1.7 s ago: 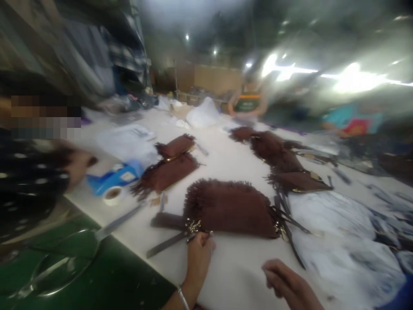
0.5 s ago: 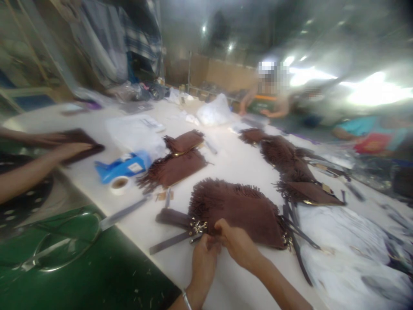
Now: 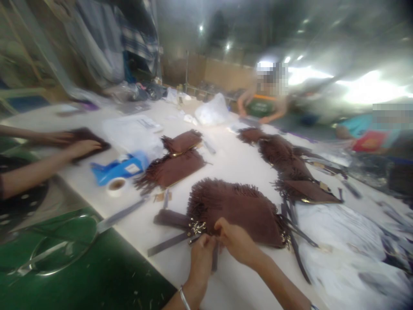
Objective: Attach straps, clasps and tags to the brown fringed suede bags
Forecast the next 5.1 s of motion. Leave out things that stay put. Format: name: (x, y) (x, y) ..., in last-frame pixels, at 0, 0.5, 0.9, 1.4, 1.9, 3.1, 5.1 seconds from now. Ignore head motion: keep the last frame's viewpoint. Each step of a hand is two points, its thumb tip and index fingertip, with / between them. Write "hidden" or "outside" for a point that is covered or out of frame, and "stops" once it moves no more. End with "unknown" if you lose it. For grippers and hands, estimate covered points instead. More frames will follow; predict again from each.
short plastic-wrapped zipper pull: (215, 257) (218, 259) (215, 259) (223, 253) (221, 264) (217, 266) (222, 256)
left hand: (217, 235)/(217, 245) (219, 237)/(216, 244) (219, 241)/(217, 244) (221, 243)/(217, 244) (221, 246)/(219, 245) (216, 257)/(221, 260) unknown
right hand: (225, 236)/(218, 230) (227, 243)/(218, 233) (222, 236)/(221, 237) (220, 255)/(219, 243) (222, 253)/(220, 244) (228, 281)/(225, 277) (297, 277)/(291, 279)

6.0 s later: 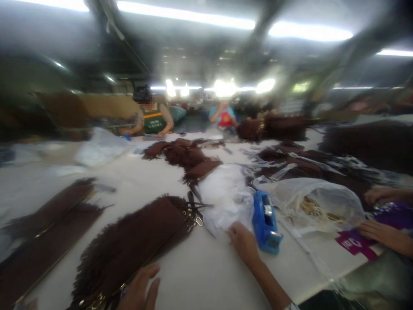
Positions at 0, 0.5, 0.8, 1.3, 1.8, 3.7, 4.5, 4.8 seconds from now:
long clear plastic sleeve: hidden (228, 243) (224, 279) (205, 308) outside outside outside outside
right hand: (229, 230)/(232, 235) (237, 260)/(231, 264) outside (218, 278)/(222, 291) outside unknown

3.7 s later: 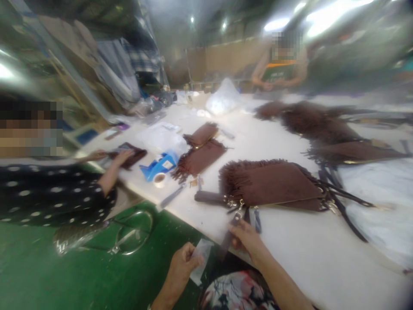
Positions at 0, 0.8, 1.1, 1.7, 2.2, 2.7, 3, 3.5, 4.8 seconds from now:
long clear plastic sleeve: (201, 261) (201, 257) (205, 260) (205, 256) (206, 257) (208, 255) (212, 257) (215, 257) (219, 260)
left hand: (202, 257)/(195, 259) (205, 249)/(205, 250) (210, 250)/(206, 255) (210, 257)/(205, 258) (210, 258)/(206, 259) (213, 259)/(208, 262) (217, 261)/(213, 265) (211, 258)/(212, 262) (222, 261)/(217, 267)

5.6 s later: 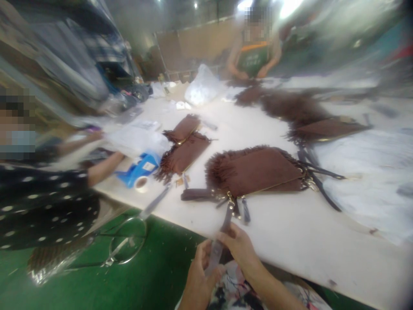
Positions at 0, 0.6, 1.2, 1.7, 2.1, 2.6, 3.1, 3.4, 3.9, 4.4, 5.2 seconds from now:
brown wrist strap with gold clasp: (222, 235) (219, 231) (209, 230) (213, 226) (211, 222) (213, 237) (210, 230) (211, 232) (223, 208) (219, 228) (224, 232)
long clear plastic sleeve: (214, 257) (211, 253) (198, 247) (208, 233) (206, 227) (211, 245) (207, 236) (209, 236) (221, 212) (218, 231) (224, 235)
left hand: (223, 264)/(215, 243) (216, 249)/(219, 249) (202, 246)/(201, 254) (211, 232)/(212, 239) (209, 224)/(209, 232) (226, 210)/(226, 214) (226, 210)/(225, 207) (227, 208)/(227, 202) (223, 210)/(222, 195) (238, 209)/(231, 201) (237, 204)/(233, 193)
right hand: (217, 233)/(220, 232) (211, 236)/(214, 237) (237, 211)/(228, 201) (234, 210)/(227, 205) (231, 207)/(228, 208) (229, 208)/(226, 209) (233, 205)/(229, 202) (231, 202)/(229, 202) (235, 195)/(233, 197) (236, 195)/(233, 200) unknown

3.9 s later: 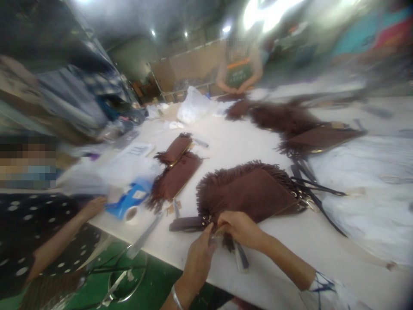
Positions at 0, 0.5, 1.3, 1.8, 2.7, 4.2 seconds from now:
brown wrist strap with gold clasp: (212, 244) (206, 273) (212, 276) (205, 284) (204, 271) (196, 295)
long clear plastic sleeve: (210, 247) (204, 277) (212, 281) (204, 289) (202, 278) (193, 304)
left hand: (213, 245)/(212, 225) (226, 246)/(222, 232) (226, 238)/(222, 223) (225, 237)/(218, 221) (216, 237)/(213, 240) (212, 242)/(210, 246)

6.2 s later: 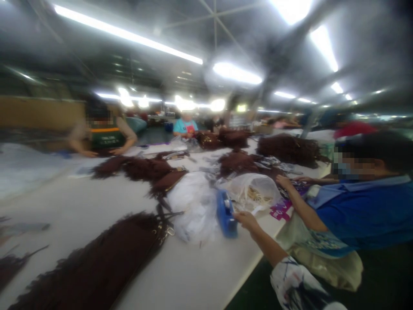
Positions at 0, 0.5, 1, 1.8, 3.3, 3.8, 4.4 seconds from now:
right hand: (232, 213)/(235, 220) (236, 224)/(238, 231) (176, 286)/(178, 285) outside outside outside outside

